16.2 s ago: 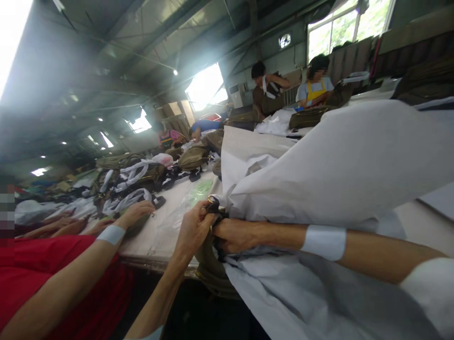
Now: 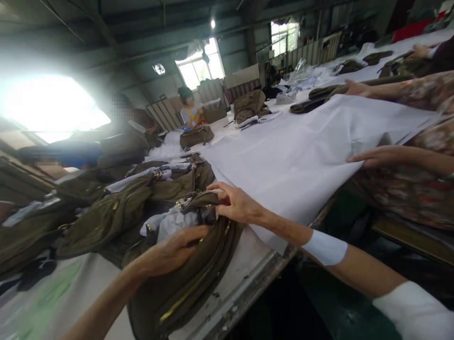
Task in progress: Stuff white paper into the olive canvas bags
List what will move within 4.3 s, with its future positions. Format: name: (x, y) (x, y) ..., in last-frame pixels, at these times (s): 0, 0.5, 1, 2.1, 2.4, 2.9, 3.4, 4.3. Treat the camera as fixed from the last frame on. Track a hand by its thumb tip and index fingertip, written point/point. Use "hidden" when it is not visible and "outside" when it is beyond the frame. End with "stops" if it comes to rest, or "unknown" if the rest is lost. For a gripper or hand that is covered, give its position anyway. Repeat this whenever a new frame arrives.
olive canvas bag with gold zippers: (186, 269) (179, 278) (168, 306) (178, 304) (164, 296) (173, 291) (184, 291) (189, 290)
white stuffing paper sheet: (177, 225) (177, 225) (166, 261) (174, 266) (184, 251) (181, 256) (202, 255) (188, 261)
left hand: (206, 246)/(220, 245) (182, 283)/(181, 287) (148, 320)/(156, 313) unknown
right hand: (218, 210)/(206, 193) (230, 235)/(220, 204) (153, 269)/(148, 272) (195, 277)/(195, 286) (170, 233)/(168, 239) (180, 214)/(177, 209) (180, 239)/(179, 232) (178, 231)/(182, 228)

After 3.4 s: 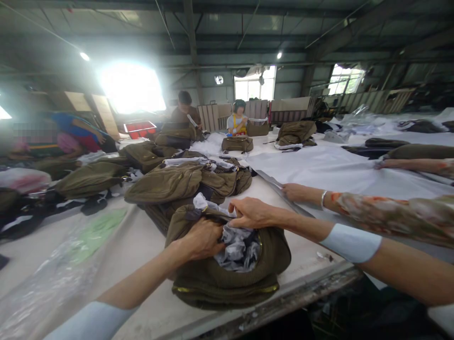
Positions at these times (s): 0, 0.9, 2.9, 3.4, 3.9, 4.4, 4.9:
olive canvas bag with gold zippers: (228, 269) (236, 270) (221, 251) (218, 246) (226, 250) (231, 257) (246, 250)
white stuffing paper sheet: (238, 247) (235, 245) hidden hidden (226, 207) stops
left hand: (224, 244)/(224, 237) (221, 284)/(222, 269) (215, 225)/(211, 230) (211, 225)/(206, 229) (225, 228)/(224, 228) (248, 225)/(253, 232) unknown
right hand: (236, 223)/(232, 217) (232, 216)/(232, 216) (252, 216)/(253, 193) (258, 215)/(252, 203) (241, 205)/(249, 213) (262, 216)/(262, 219) (258, 220)/(262, 223)

